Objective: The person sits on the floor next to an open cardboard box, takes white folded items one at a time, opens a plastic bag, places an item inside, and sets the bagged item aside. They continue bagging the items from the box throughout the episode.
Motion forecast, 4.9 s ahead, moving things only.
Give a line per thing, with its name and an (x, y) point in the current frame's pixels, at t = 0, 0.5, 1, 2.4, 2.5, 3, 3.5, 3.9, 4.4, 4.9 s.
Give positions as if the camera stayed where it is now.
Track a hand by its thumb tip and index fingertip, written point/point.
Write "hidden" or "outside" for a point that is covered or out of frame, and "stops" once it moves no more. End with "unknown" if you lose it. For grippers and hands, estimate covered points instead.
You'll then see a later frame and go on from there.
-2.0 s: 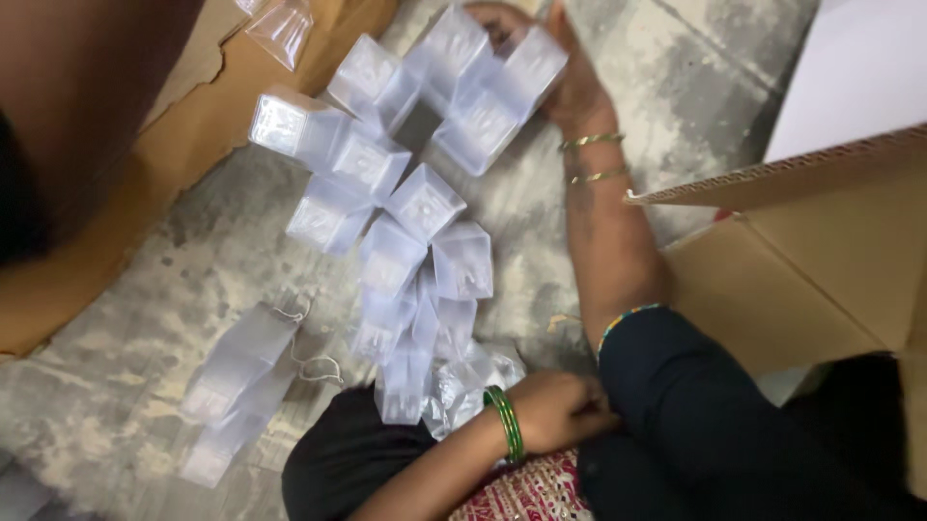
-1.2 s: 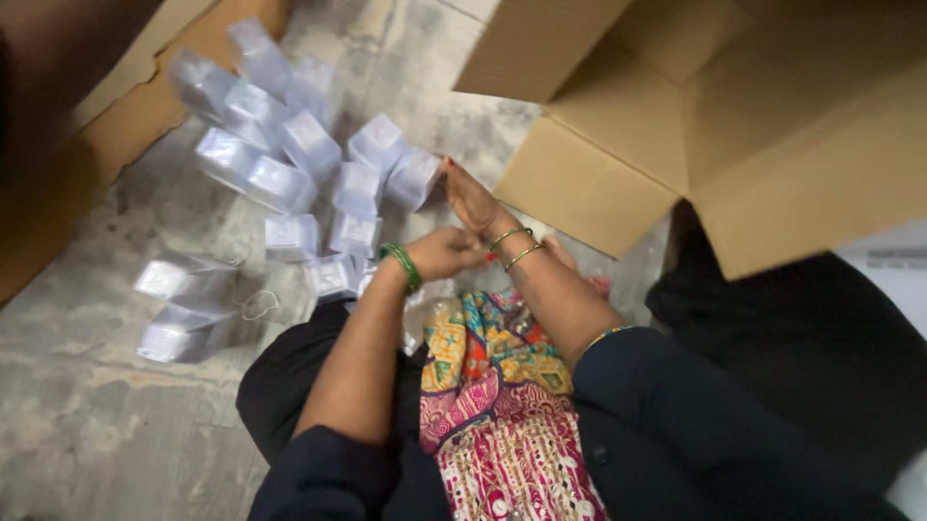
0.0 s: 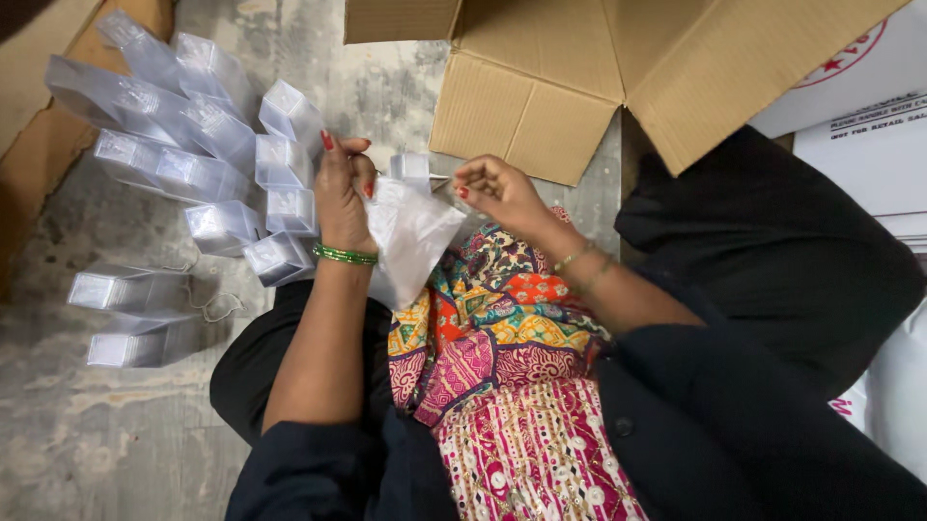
stack of clear plastic containers: (410, 171) (410, 171) (410, 171) (410, 171) (410, 171) (410, 171) (410, 171) (388, 188) (363, 205) (362, 195)
stack of clear plastic containers: (290, 113) (290, 113) (290, 113) (290, 113) (290, 113) (270, 103) (347, 133) (417, 144) (379, 168) (377, 173)
thin clear plastic bag: (408, 234) (420, 254) (422, 272) (411, 200) (405, 206) (403, 218) (407, 209) (404, 206) hidden hidden
thin clear plastic bag: hidden hidden hidden hidden hidden hidden hidden hidden (392, 316) (400, 290)
left hand: (326, 140)/(366, 145) (410, 188)/(400, 162) (410, 196)/(411, 215) (367, 194)/(355, 194) (362, 204)/(346, 202) (380, 204)/(351, 199) (377, 206)/(357, 199) (372, 192)/(355, 186) (374, 226)/(373, 227) (365, 208)/(353, 186)
right hand: (460, 196)/(458, 173) (444, 180)/(448, 186) (448, 172)/(449, 178) (407, 207)/(410, 193) (404, 205)/(404, 191) (300, 169)/(258, 108) (373, 174)/(356, 127) (430, 201)/(415, 150) (398, 201)/(388, 138) (427, 222)/(432, 219)

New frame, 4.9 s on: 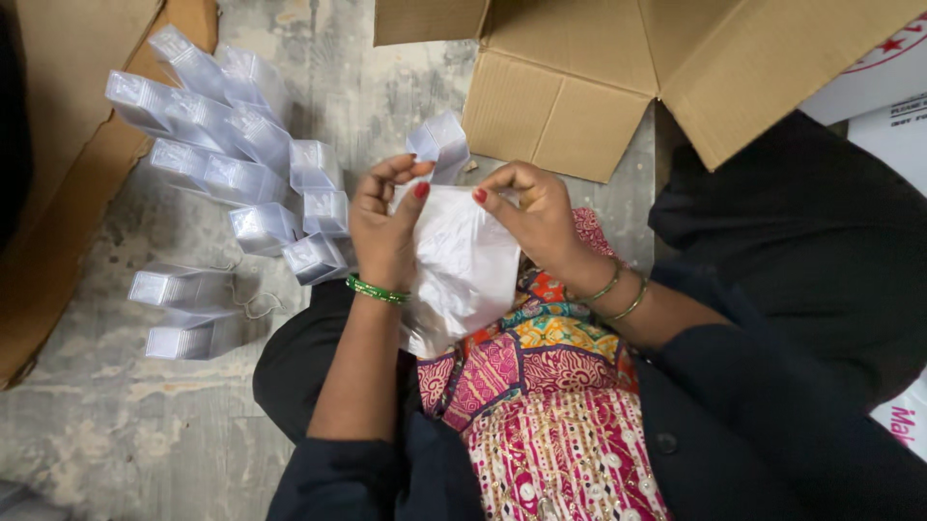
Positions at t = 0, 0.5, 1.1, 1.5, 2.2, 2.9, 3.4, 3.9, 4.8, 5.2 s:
stack of clear plastic containers: (432, 168) (432, 168) (432, 168) (434, 186) (437, 207) (531, 108) (512, 13) (521, 22) stops
stack of clear plastic containers: (439, 142) (439, 142) (439, 142) (439, 142) (442, 178) (571, 12) outside outside hidden hidden
stack of clear plastic containers: (314, 165) (314, 165) (314, 165) (314, 165) (314, 165) (314, 165) (314, 165) (318, 170) (416, 153) (416, 153)
thin clear plastic bag: (461, 263) (467, 259) (468, 241) (440, 183) (444, 185) (557, 45) outside (521, 24) stops
thin clear plastic bag: hidden hidden hidden hidden hidden hidden hidden (462, 265) (455, 246) (448, 232)
left hand: (424, 184)/(410, 162) (422, 186)/(435, 211) (414, 200)/(421, 210) (391, 172)/(391, 181) (410, 214)/(402, 192) (431, 189)/(424, 190) (447, 192)/(435, 192) (453, 216)/(455, 210) (430, 166)/(429, 162) (406, 155)/(392, 143)
right hand: (482, 198)/(487, 195) (483, 195)/(490, 201) (510, 180)/(496, 170) (445, 160)/(454, 141) (426, 223)/(425, 204) (509, 134)/(546, 113) (517, 8)/outside (340, 196)/(318, 143) (472, 161)/(468, 143) (450, 190)/(447, 181)

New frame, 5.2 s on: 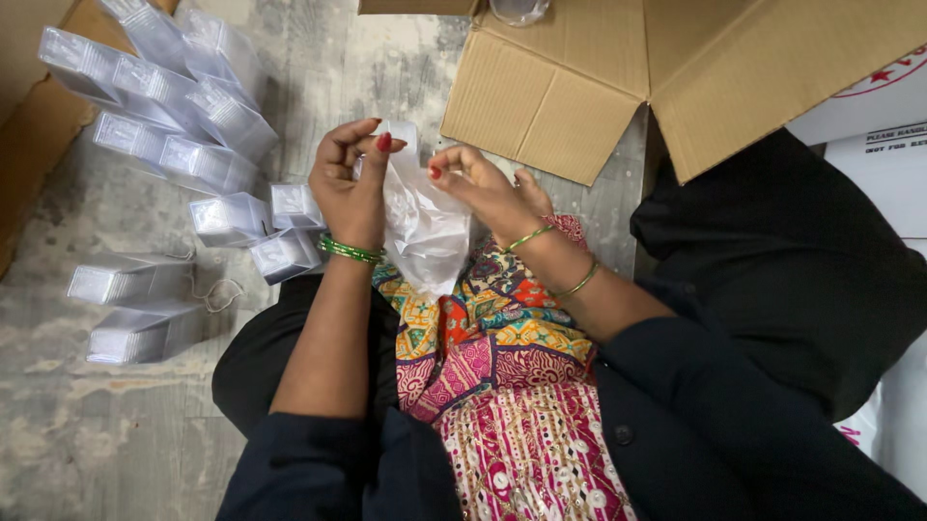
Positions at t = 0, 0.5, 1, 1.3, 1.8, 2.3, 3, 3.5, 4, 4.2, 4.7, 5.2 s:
stack of clear plastic containers: (295, 205) (295, 205) (295, 205) (295, 205) (295, 205) (295, 205) (295, 205) (298, 208) (275, 211) (269, 199) (405, 167) (395, 111)
thin clear plastic bag: (426, 224) (442, 209) (431, 201) (439, 211) (440, 209) (440, 241) (429, 172) (434, 176) (423, 180) (421, 180) (396, 209) hidden
left hand: (385, 139)/(371, 124) (418, 170)/(420, 165) (387, 147)/(388, 163) (411, 164)/(414, 171) (400, 159)/(402, 158) (389, 158)/(398, 178) (390, 177)/(383, 176) (409, 186)/(398, 187) (401, 199)/(394, 198) (392, 187)/(387, 186) (360, 166)/(349, 164) (304, 118)/(314, 102)
right hand: (430, 180)/(428, 169) (450, 150)/(458, 155) (445, 161)/(449, 164) (455, 148)/(456, 151) (456, 146)/(458, 153) (456, 189)/(448, 187) (440, 146)/(439, 138) (308, 235)/(281, 180) (283, 237)/(252, 179) (280, 235)/(253, 165) (412, 206)/(406, 146) (434, 147)/(441, 94)

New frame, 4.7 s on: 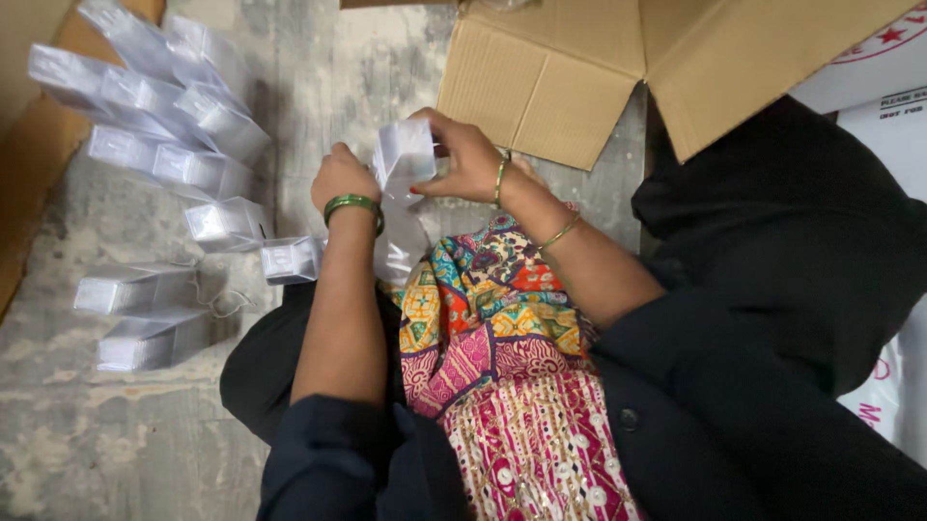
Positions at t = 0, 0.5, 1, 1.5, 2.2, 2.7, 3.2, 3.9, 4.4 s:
stack of clear plastic containers: (401, 185) (401, 185) (401, 185) (401, 185) (401, 185) hidden hidden (393, 150) (459, 133)
stack of clear plastic containers: (406, 149) (393, 90) (393, 90) (393, 90) (393, 90) (393, 90) (393, 90) (392, 111) (506, 74)
thin clear plastic bag: hidden (398, 194) (414, 215) (429, 207) (437, 231) (438, 162) (420, 153) (400, 124) (488, 101)
left hand: (362, 155)/(350, 153) (299, 102)/(309, 86) (387, 153)/(361, 112) (391, 138)/(398, 150) (372, 129)/(394, 160) (346, 93)/(348, 90) (344, 113)/(343, 120) (370, 176)/(358, 166) (398, 182)/(398, 167)
right hand: (416, 191)/(407, 130) (435, 129)/(439, 73) (424, 156)/(433, 162) (441, 132)/(454, 143) (447, 147)/(449, 158) (430, 58)/(417, 49) (410, 96)/(401, 92) (377, 164)/(386, 112) (436, 159)/(451, 143)

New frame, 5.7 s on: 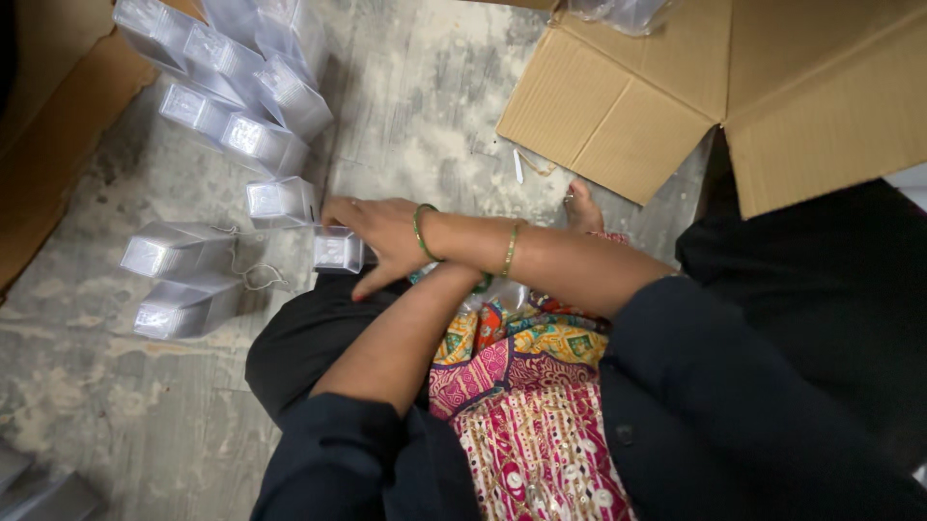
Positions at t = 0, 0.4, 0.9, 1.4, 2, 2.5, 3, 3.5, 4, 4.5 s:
stack of clear plastic containers: (338, 250) (424, 151) (435, 156) (457, 167) stops
stack of clear plastic containers: (290, 29) (290, 29) (290, 29) (290, 29) (290, 29) (290, 29) (290, 29) (290, 29) (422, 102) (415, 100)
thin clear plastic bag: hidden (491, 275) (492, 216) (491, 202) (486, 196) (471, 220) (457, 171) (455, 170) (468, 169) (454, 169)
left hand: (510, 247)/(514, 233) (519, 224)/(521, 214) (462, 133)/(461, 129) (478, 155)/(474, 145) (457, 143)/(458, 159) (435, 156)/(446, 167) (411, 136)/(400, 147) (421, 161)/(412, 151) (428, 154)/(428, 156) (412, 155)/(417, 128)
right hand: (361, 293)/(335, 224) (439, 174)/(437, 115) (503, 169)/(492, 165) (507, 151)/(509, 154) (525, 124)/(524, 141) (517, 157)/(506, 150) (452, 145)/(453, 123) (293, 48)/outside (432, 125)/(419, 58) (406, 135)/(399, 58)

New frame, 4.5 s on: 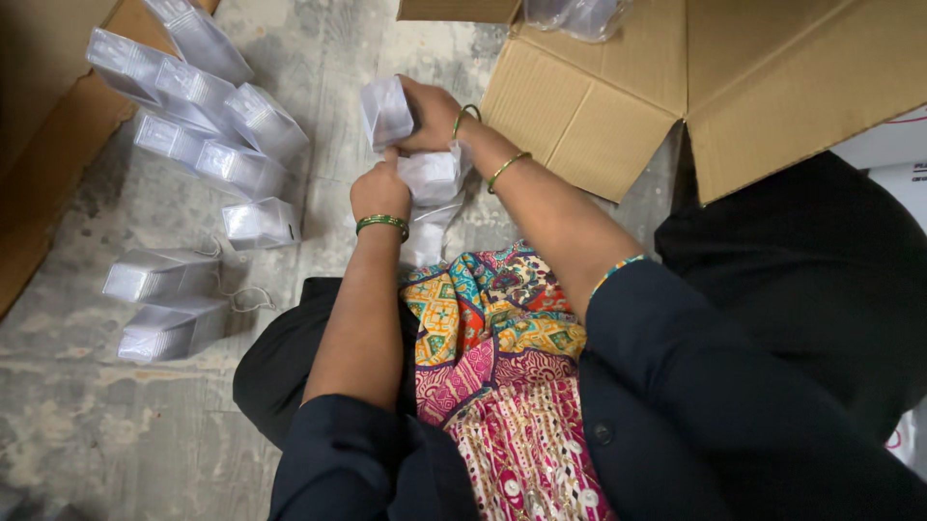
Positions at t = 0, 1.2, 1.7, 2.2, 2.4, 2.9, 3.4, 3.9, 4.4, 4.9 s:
stack of clear plastic containers: (432, 175) (432, 175) (432, 175) (432, 175) (432, 175) (432, 175) (432, 175) (432, 175) (432, 175) (399, 161)
stack of clear plastic containers: (387, 113) (432, 141) (420, 118) (420, 118) (420, 118) (420, 118) (420, 118) (420, 118) (420, 118) (427, 140)
thin clear plastic bag: hidden hidden (423, 222) (434, 218) (440, 239) (447, 226) (443, 258) (443, 206) (427, 148) (421, 151)
left hand: (392, 168)/(396, 142) (390, 155)/(380, 141) (366, 137)/(367, 120) (411, 165)/(400, 135) (418, 174)/(419, 163) (413, 161)/(417, 179) (401, 154)/(419, 186) (397, 148)/(405, 150) (377, 134)/(374, 146) (367, 152)/(375, 149)
right hand: (385, 148)/(372, 76) (439, 180)/(451, 94) (473, 155)/(467, 136) (457, 169)/(464, 180) (462, 172)/(471, 172) (494, 155)/(492, 165) (467, 178)/(468, 186) (519, 109)/(503, 107) (444, 140)/(443, 116) (414, 181)/(424, 113)

